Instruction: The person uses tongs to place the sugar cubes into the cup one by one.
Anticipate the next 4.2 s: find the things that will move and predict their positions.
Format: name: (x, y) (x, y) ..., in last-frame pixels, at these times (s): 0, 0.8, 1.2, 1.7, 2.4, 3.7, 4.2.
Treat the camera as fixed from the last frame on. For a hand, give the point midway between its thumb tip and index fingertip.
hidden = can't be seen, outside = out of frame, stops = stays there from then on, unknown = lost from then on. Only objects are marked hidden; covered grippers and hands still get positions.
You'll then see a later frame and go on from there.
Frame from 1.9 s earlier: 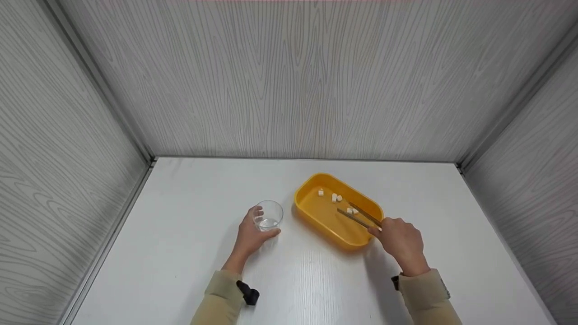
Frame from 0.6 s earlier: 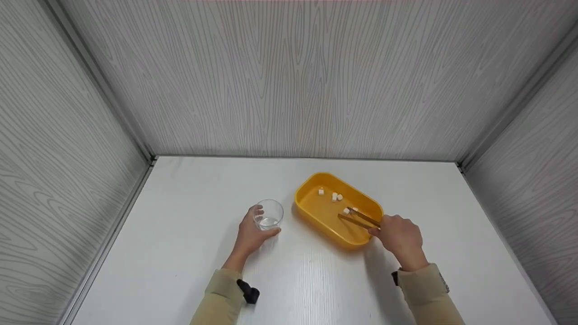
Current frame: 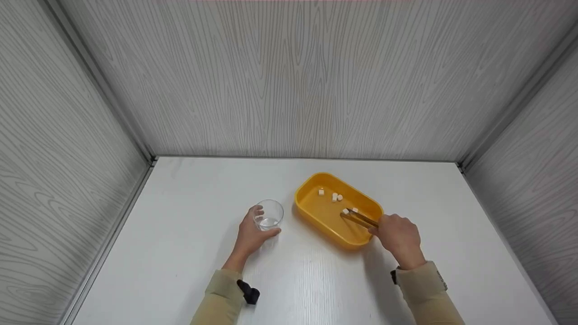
metal tongs: (362, 218) (361, 217) (359, 215) (356, 212) (322, 216) (321, 210) (342, 210)
white sugar cube: (345, 211) (343, 209) (341, 204) (334, 198) (298, 202) (270, 223) (270, 223)
right hand: (372, 227) (371, 227) (370, 224) (365, 222) (334, 227) (333, 224) (353, 223)

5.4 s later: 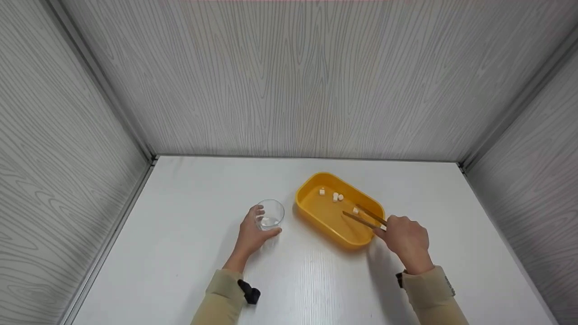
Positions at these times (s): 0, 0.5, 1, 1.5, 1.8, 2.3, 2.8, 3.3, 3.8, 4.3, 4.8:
metal tongs: (367, 218) (368, 218) (368, 219) (367, 218) (367, 219) (366, 215) (358, 208) (348, 208) (328, 212) (311, 217) (307, 214)
white sugar cube: (356, 210) (356, 210) (355, 210) (353, 210) (352, 211) (351, 204) (339, 192) (327, 190) (304, 196) (283, 199) hidden
right hand: (377, 231) (378, 229) (377, 228) (376, 228) (376, 228) (376, 225) (368, 222) (359, 224) (342, 229) (324, 230) (320, 228)

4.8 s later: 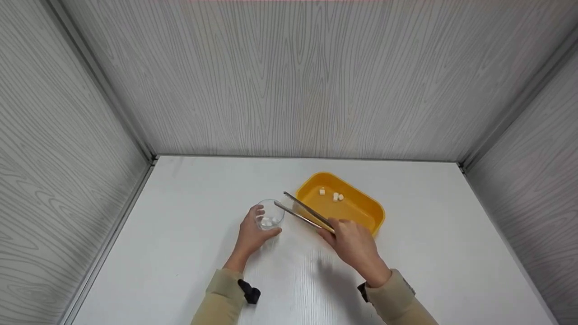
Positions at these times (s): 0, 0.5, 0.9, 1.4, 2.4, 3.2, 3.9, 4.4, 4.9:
metal tongs: (307, 214) (322, 211) (331, 211) (343, 207) (352, 211) stops
right hand: (320, 228) (333, 225) (342, 227) (353, 223) (361, 223) (359, 222) stops

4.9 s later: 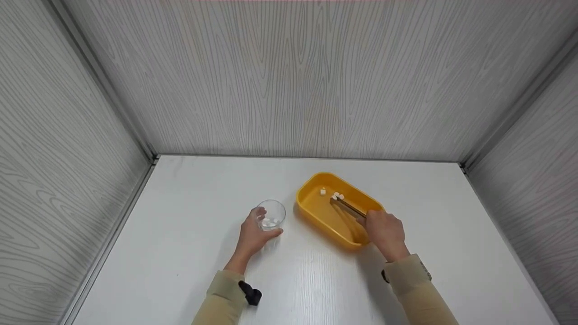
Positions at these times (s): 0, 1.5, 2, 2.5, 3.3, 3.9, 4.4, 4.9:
metal tongs: (350, 209) (315, 213) (304, 215) (312, 209) (341, 205) stops
white sugar cube: (334, 197) (290, 200) (279, 204) hidden hidden hidden hidden hidden
right hand: (359, 218) (330, 228) (321, 229) (328, 223) (350, 220) stops

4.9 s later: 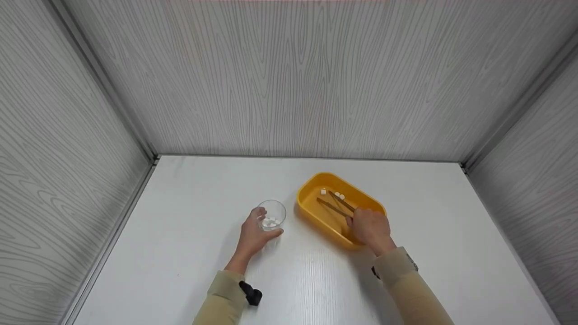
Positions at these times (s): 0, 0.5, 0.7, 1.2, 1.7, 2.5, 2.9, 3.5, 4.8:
metal tongs: (339, 205) (338, 203) (338, 203) (338, 201) (341, 200) (347, 202) (345, 202) (326, 205) (320, 207)
white sugar cube: (323, 191) (323, 191) (323, 191) (324, 191) (325, 190) (328, 188) (325, 186) (301, 188) hidden
right hand: (349, 217) (348, 215) (346, 215) (346, 213) (350, 209) (354, 210) (353, 214) (340, 218) (334, 220)

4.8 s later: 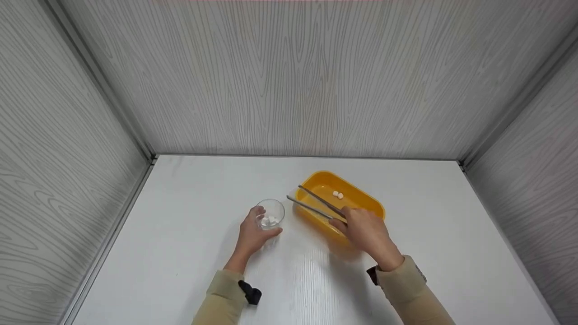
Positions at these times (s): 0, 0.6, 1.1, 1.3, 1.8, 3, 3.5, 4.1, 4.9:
metal tongs: (319, 206) (347, 202) (356, 205) (356, 206) (355, 207) (353, 206) (347, 204) (324, 212) (308, 221)
white sugar cube: (340, 196) (340, 196) (340, 196) (340, 196) (340, 196) (338, 195) (328, 191) (301, 198) (282, 208)
right hand: (333, 219) (355, 214) (365, 218) (365, 219) (364, 220) (362, 217) (356, 218) (340, 228) (326, 235)

